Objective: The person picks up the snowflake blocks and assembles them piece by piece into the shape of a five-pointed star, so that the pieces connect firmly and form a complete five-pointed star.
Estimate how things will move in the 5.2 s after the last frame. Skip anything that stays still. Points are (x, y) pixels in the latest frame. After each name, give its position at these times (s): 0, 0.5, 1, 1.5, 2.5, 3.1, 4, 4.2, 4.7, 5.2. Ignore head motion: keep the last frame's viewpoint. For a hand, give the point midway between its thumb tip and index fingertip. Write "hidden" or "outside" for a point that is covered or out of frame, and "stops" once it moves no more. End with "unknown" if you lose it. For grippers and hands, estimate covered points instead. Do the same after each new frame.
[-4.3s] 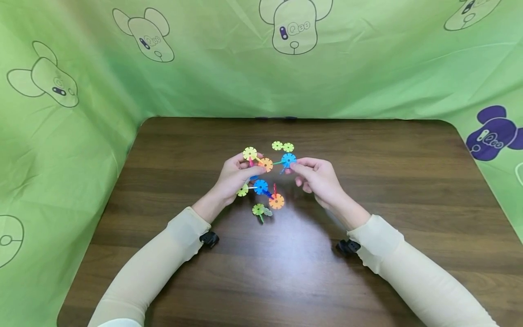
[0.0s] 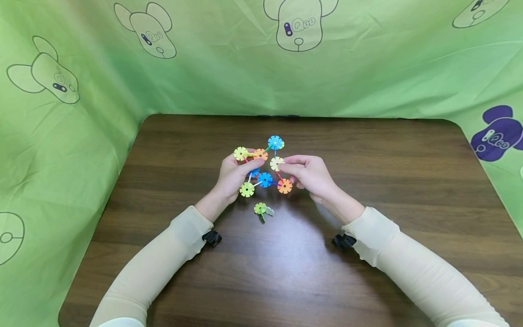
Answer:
multicolored snowflake block assembly: (264, 170) (269, 173) (275, 180) (275, 186) (251, 181) (215, 174) (223, 174) (228, 175) (255, 176) (270, 177)
yellow-green snowflake block: (277, 163) (281, 165) (285, 168) (285, 172) (253, 168) (216, 162) (226, 162) (232, 162) (260, 164) (274, 165)
joined yellow and green snowflake blocks: (260, 209) (260, 209) (260, 209) (260, 209) (260, 209) (259, 209) (266, 215) (271, 207) (290, 158) (295, 154)
white snowflake block: (270, 211) (270, 211) (270, 211) (270, 211) (270, 211) (269, 211) hidden hidden (296, 167) (295, 165)
left hand: (275, 157) (275, 157) (280, 161) (281, 163) (252, 159) (218, 151) (226, 151) (233, 150) (259, 151) (274, 152)
right hand: (293, 166) (297, 165) (301, 168) (301, 172) (296, 158) (274, 201) (274, 207) (279, 200) (304, 151) (310, 147)

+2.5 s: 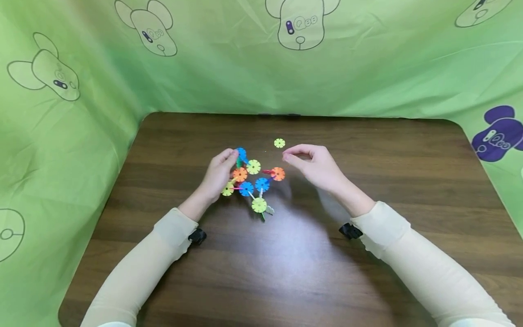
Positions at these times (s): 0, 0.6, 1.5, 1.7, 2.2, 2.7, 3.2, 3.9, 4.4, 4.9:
multicolored snowflake block assembly: (252, 180) (215, 173) (223, 172) (229, 173) (256, 175) (270, 176) (272, 176) stops
yellow-green snowflake block: (253, 167) (217, 160) (226, 160) (233, 161) (260, 162) (275, 164) stops
joined yellow and green snowflake blocks: (262, 214) (260, 208) (267, 214) (271, 206) (291, 157) (296, 153) (297, 153) (299, 155) stops
white snowflake block: (270, 210) (269, 210) hidden hidden (297, 167) (296, 164) (294, 164) stops
left hand: (252, 158) (218, 150) (227, 149) (233, 149) (260, 149) (275, 151) (277, 151) (288, 160) stops
right hand: (297, 158) (274, 200) (275, 206) (279, 199) (305, 150) (311, 147) (311, 148) (313, 151) stops

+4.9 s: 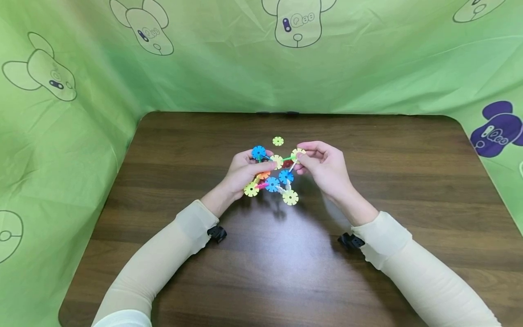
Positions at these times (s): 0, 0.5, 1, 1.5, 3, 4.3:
right hand: (310, 152) (309, 153) (312, 153) (310, 154) (313, 154) (310, 162)

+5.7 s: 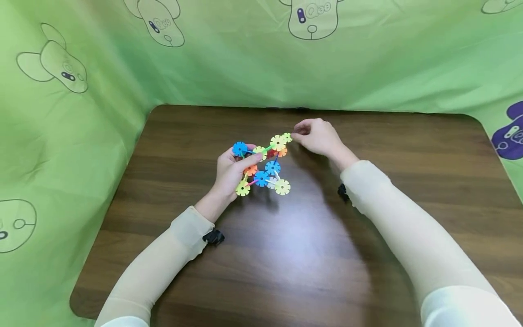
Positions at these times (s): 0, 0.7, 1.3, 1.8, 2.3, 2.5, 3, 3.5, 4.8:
multicolored snowflake block assembly: (261, 167) (258, 164) (280, 164) (293, 168) (298, 170) (300, 172) (301, 179) (302, 184) (295, 182)
yellow-green snowflake block: (260, 153) (255, 149) (278, 150) (288, 153) (293, 155) (294, 158) (294, 170) (292, 175) (281, 172)
yellow-green snowflake block: (288, 137) (285, 141) (310, 150) (312, 152) (314, 149) (315, 152) (314, 162) (311, 167) (295, 161)
joined yellow and green snowflake blocks: (278, 143) (272, 137) (294, 136) (306, 140) (308, 137) (307, 139) (303, 153) (300, 159) (286, 153)
left hand: (273, 151) (268, 146) (288, 149) (298, 153) (300, 157) (301, 158) (306, 162) (310, 159) (298, 155)
right hand: (307, 132) (299, 142) (322, 148) (325, 150) (329, 147) (329, 148) (326, 160) (323, 166) (336, 145)

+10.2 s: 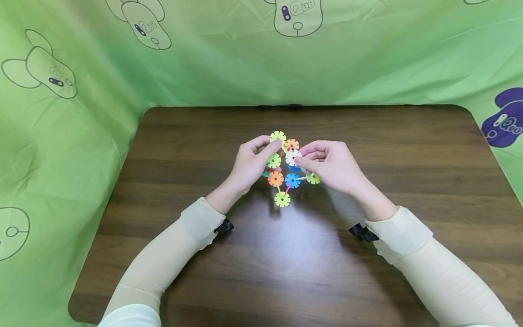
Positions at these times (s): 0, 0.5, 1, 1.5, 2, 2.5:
multicolored snowflake block assembly: (287, 171) (291, 172) (289, 178) (292, 185) (292, 177) (293, 178)
yellow-green snowflake block: (274, 161) (279, 164) (274, 165) (278, 172) stops
yellow-green snowflake block: (285, 149) (288, 149) (287, 156) (289, 163) (283, 153) (284, 155)
joined yellow and green snowflake blocks: (278, 140) (280, 140) (280, 147) (284, 154) (276, 145) (276, 148)
white snowflake block: (293, 158) (296, 157) (293, 166) (295, 173) (290, 162) (293, 162)
left hand: (296, 145) (301, 150) (300, 159) (302, 163) (298, 156) (303, 159)

